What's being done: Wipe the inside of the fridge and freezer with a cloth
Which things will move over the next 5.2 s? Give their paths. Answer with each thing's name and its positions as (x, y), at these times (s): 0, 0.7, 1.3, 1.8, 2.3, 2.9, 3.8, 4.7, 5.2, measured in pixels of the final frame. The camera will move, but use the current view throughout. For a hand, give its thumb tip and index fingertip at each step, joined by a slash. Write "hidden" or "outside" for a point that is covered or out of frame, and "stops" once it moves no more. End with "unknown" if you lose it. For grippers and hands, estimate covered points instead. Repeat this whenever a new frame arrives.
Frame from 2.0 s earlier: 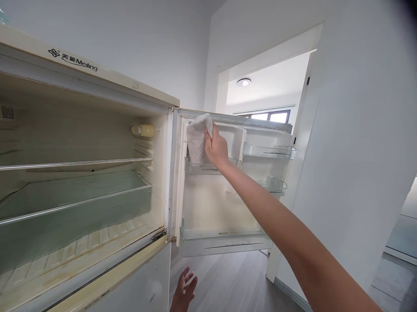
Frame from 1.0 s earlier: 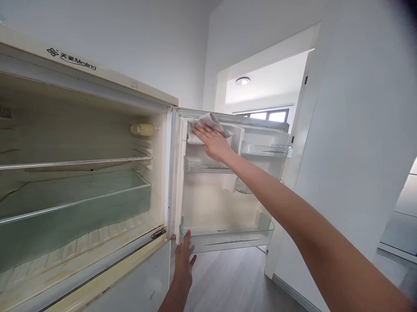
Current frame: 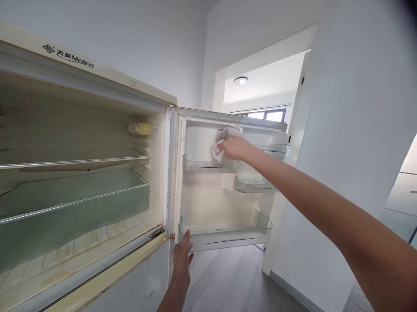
white cleaning cloth: (223, 142) (224, 150) (195, 158) (211, 156) (226, 155) (264, 171) (200, 167) (185, 186) (219, 185)
right hand: (229, 151)/(222, 154) (219, 155)/(222, 158) (195, 155)/(201, 159) unknown

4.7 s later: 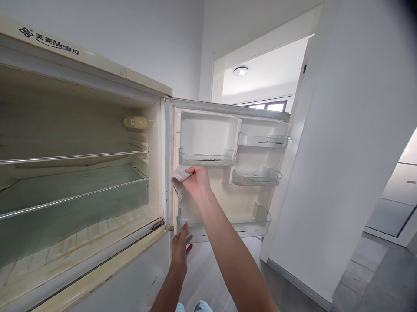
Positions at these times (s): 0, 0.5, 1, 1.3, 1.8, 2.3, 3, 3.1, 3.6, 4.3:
white cleaning cloth: (182, 179) (216, 178) (179, 178) (199, 179) (262, 174) (258, 115) (263, 124) (281, 120) (294, 119) (263, 124)
right hand: (187, 171)/(189, 164) (222, 170)/(226, 164) (188, 171)/(192, 162) (211, 177)/(209, 160) (275, 168)/(274, 162) (247, 112)/(243, 114) (269, 117)/(269, 117) (300, 106)/(295, 103) (296, 128)/(284, 126) (260, 128)/(258, 131)

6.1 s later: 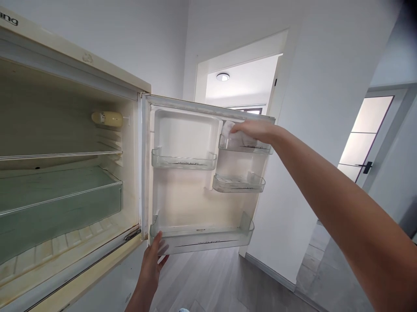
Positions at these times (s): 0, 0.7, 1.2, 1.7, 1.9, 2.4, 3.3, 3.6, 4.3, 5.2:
white cleaning cloth: hidden (261, 132) (342, 135) (288, 151) (277, 153) (231, 150) (233, 159) (239, 161) (248, 165) (248, 160)

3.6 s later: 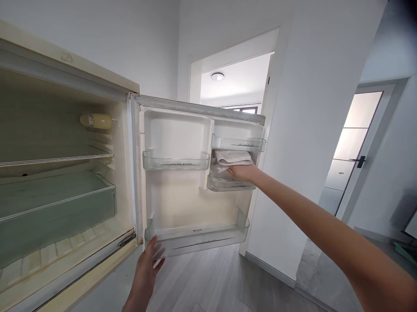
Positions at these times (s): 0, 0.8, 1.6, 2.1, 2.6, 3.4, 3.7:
white cleaning cloth: (232, 160) (241, 163) (241, 159) (217, 163) (230, 168) (229, 175) (258, 169)
right hand: (226, 167)/(223, 163) (241, 169)/(235, 169) (239, 166)/(233, 161) (213, 167)/(211, 173) (236, 168)/(238, 176) (238, 173)/(239, 180) (281, 161)/(279, 163)

